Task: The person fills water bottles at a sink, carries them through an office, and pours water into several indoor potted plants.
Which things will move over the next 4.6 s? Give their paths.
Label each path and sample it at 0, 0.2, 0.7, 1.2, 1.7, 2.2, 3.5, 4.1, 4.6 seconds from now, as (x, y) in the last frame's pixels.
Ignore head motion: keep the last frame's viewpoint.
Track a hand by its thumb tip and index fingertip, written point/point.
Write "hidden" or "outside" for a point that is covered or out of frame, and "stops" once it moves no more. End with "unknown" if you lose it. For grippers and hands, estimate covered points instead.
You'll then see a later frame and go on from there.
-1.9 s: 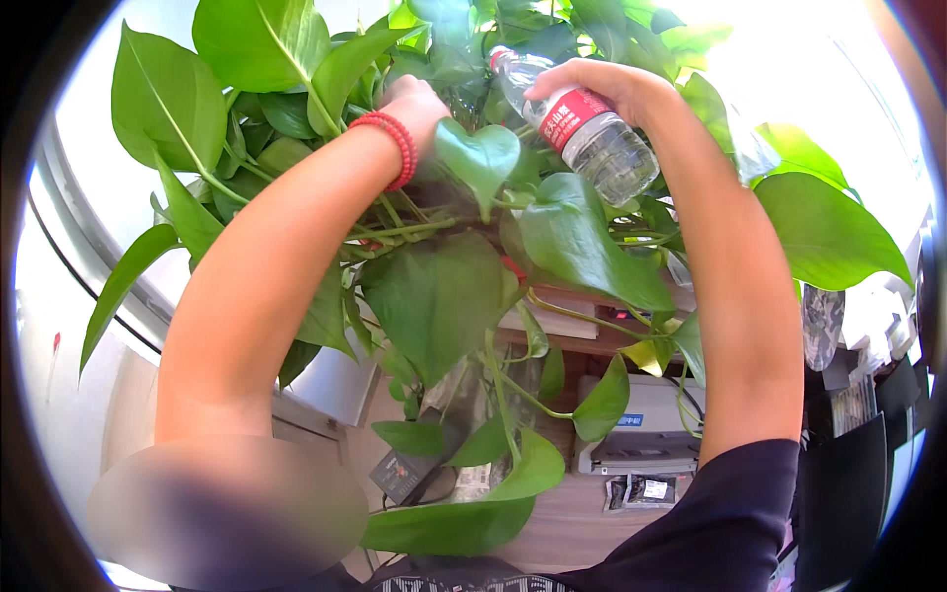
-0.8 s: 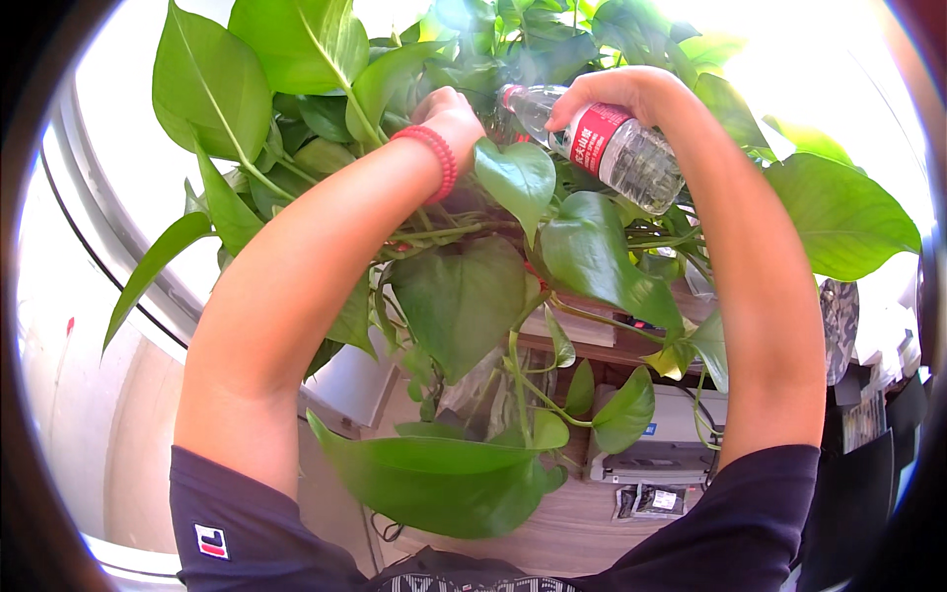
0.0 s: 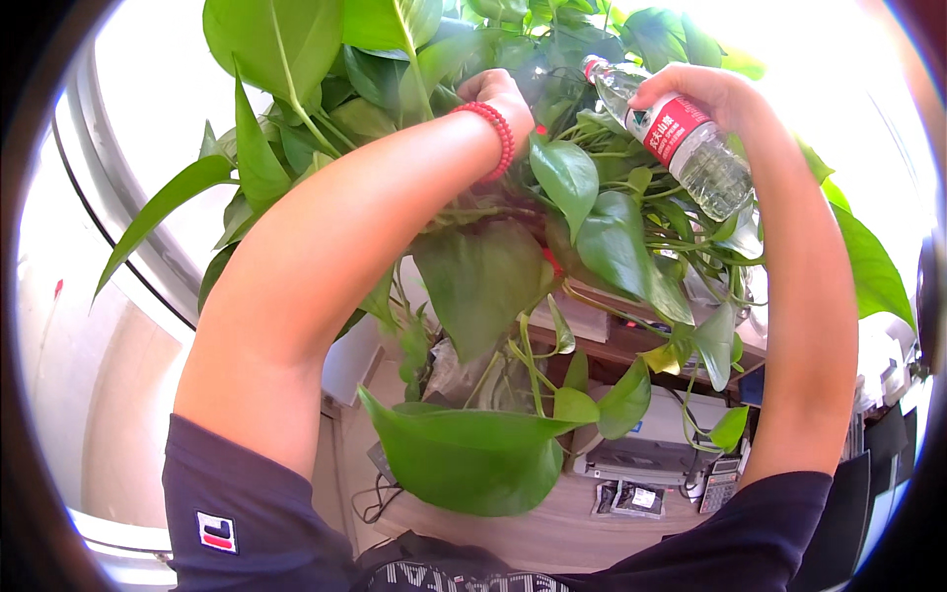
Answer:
clear plastic water bottle with red label: (675, 135) (680, 139) (686, 147) (684, 148) hidden hidden (547, 165) (592, 145) (593, 142)
left hand: (480, 137)/(477, 124) (480, 138)/(479, 125) (479, 139)/(482, 129) (478, 146)/(483, 128) (466, 115)/(488, 104) (499, 63)/(521, 54) (429, 124)/(426, 118) (411, 131)/(406, 134) (413, 127)/(409, 129)
right hand: (633, 100)/(636, 103) (639, 105)/(645, 108) (646, 113)/(651, 113) (642, 113)/(650, 114) (641, 91)/(644, 88) (664, 49)/(662, 52) (504, 140)/(515, 135) (541, 130)/(561, 123) (544, 135)/(557, 132)

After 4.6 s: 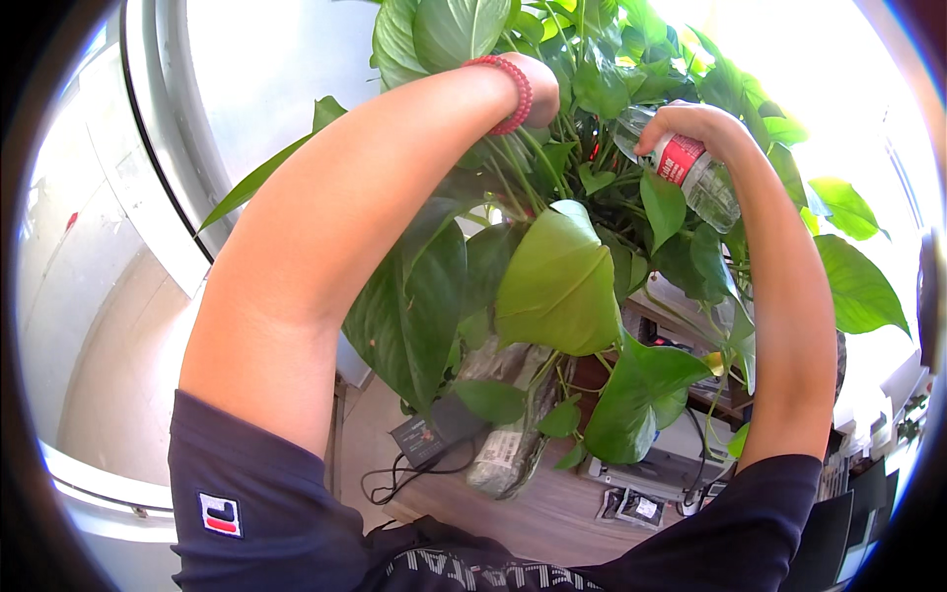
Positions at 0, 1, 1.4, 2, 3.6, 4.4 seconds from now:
clear plastic water bottle with red label: (682, 163) (741, 162) (766, 248) (800, 236) (764, 191) (736, 448)
left hand: (522, 110)/(510, 112) (554, 90)/(550, 86) (615, 231)/(614, 240) (628, 170)/(670, 166) (640, 146)/(640, 105) outside/(510, 580)
right hand: (645, 147)/(651, 147) (728, 111)/(710, 102) (794, 131)/(771, 114) (790, 185)/(768, 159) (734, 160)/(742, 166) (764, 453)/(780, 353)

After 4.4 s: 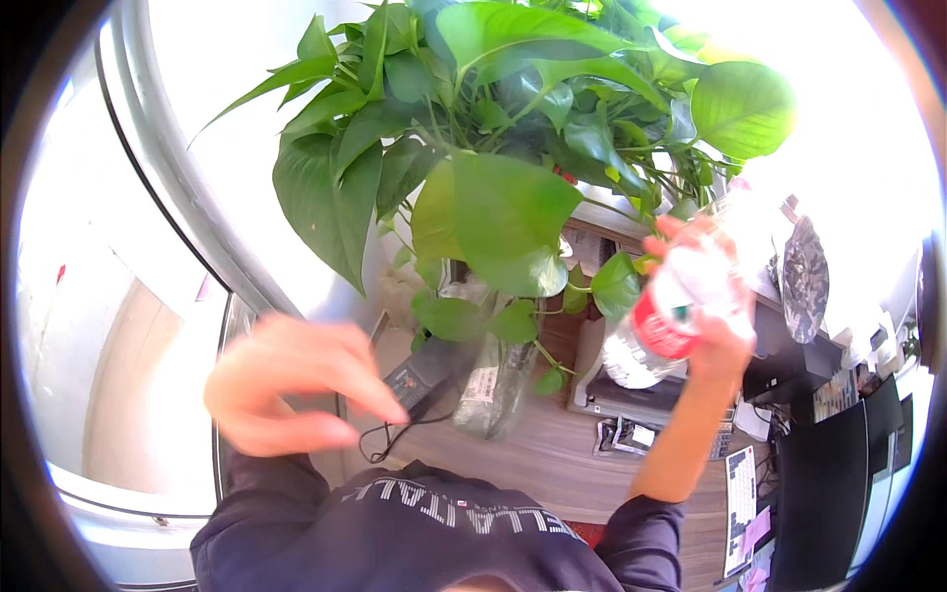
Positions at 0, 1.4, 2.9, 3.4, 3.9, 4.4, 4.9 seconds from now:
clear plastic water bottle with red label: (673, 311) (596, 323) hidden outside outside outside hidden
left hand: (361, 415)/(403, 405) (472, 330)/(470, 307) (367, 562)/(362, 557) (354, 568)/(350, 566) (310, 512)/(307, 510) (421, 543)/(416, 538) outside
right hand: (698, 305)/(700, 214) (586, 350)/(609, 270) unknown

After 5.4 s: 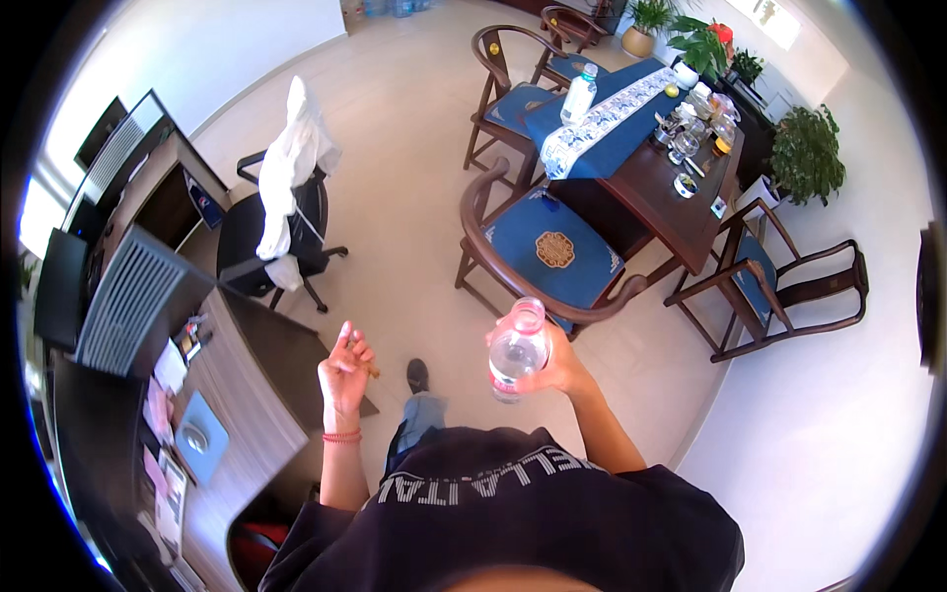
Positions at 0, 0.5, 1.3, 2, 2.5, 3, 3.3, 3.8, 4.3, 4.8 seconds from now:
clear plastic water bottle with red label: (518, 352) (523, 169) (511, 72) (517, 1) outside outside outside (605, 2) (640, 20) (663, 41)
thin dried plant stem: (370, 367) (446, 142) (441, 67) (419, 14) (390, 28) outside (509, 6) (596, 17) (643, 49) (664, 83)
left hand: (349, 366)/(349, 326) (437, 137)/(449, 117) (447, 71)/(451, 70) (422, 14)/(423, 13) (388, 24)/(390, 26) outside (510, 5)/(511, 5) (598, 18)/(598, 18) (642, 50)/(641, 50) (663, 83)/(662, 83)
right hand: (514, 387)/(506, 317) (509, 179)/(529, 157) (500, 67)/(523, 75) outside/(531, 1) outside outside outside outside/(611, 5) (638, 17)/(644, 25) (664, 36)/(665, 46)

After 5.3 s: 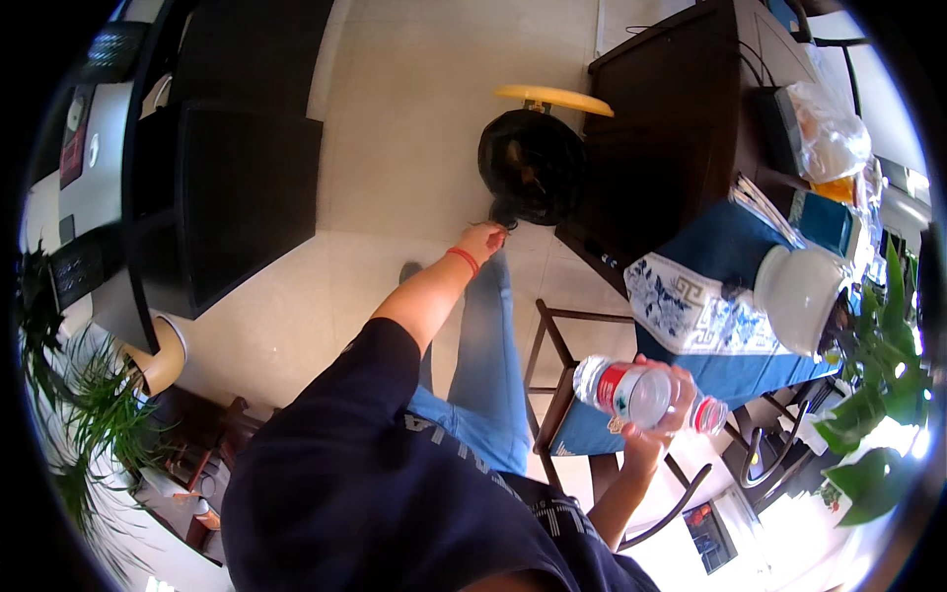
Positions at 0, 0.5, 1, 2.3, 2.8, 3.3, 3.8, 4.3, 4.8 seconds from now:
clear plastic water bottle with red label: (644, 395) (570, 357) (182, 585) outside outside outside outside outside outside
left hand: (495, 223)/(498, 222) (400, 260)/(395, 260) outside/(250, 588) outside outside outside outside outside outside
right hand: (624, 433)/(675, 367) (534, 413)/(601, 309) outside/(144, 560) outside outside outside outside outside outside

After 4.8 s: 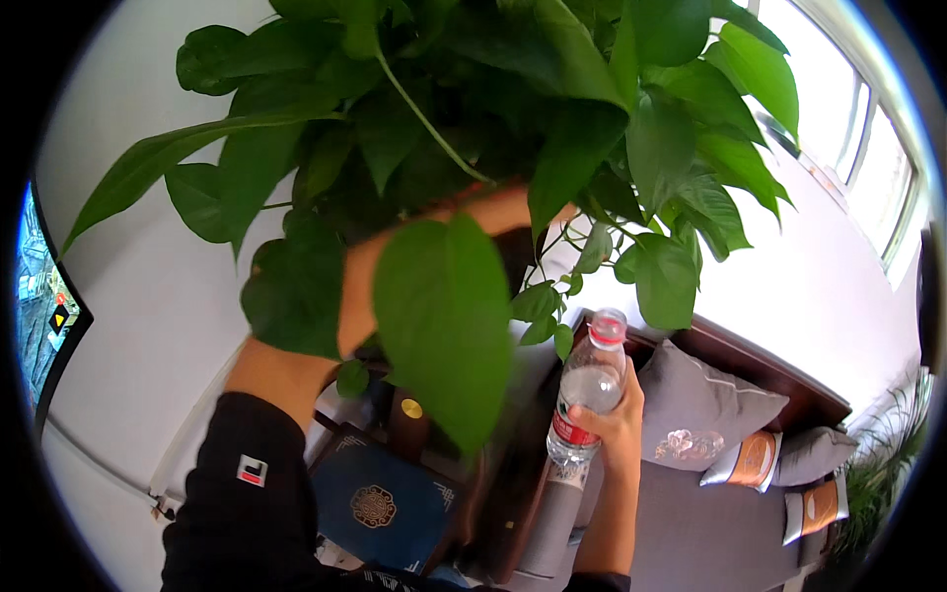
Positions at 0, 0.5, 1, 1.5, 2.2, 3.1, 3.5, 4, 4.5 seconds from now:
clear plastic water bottle with red label: (589, 392) (580, 290) (581, 326) outside hidden hidden hidden hidden hidden
left hand: (511, 198)/(528, 180) (458, 145)/(467, 134) (445, 153)/(453, 141) (542, 590)/(581, 568) unknown
right hand: (566, 405)/(598, 352) (565, 298)/(577, 261) (574, 335)/(582, 295) outside unknown

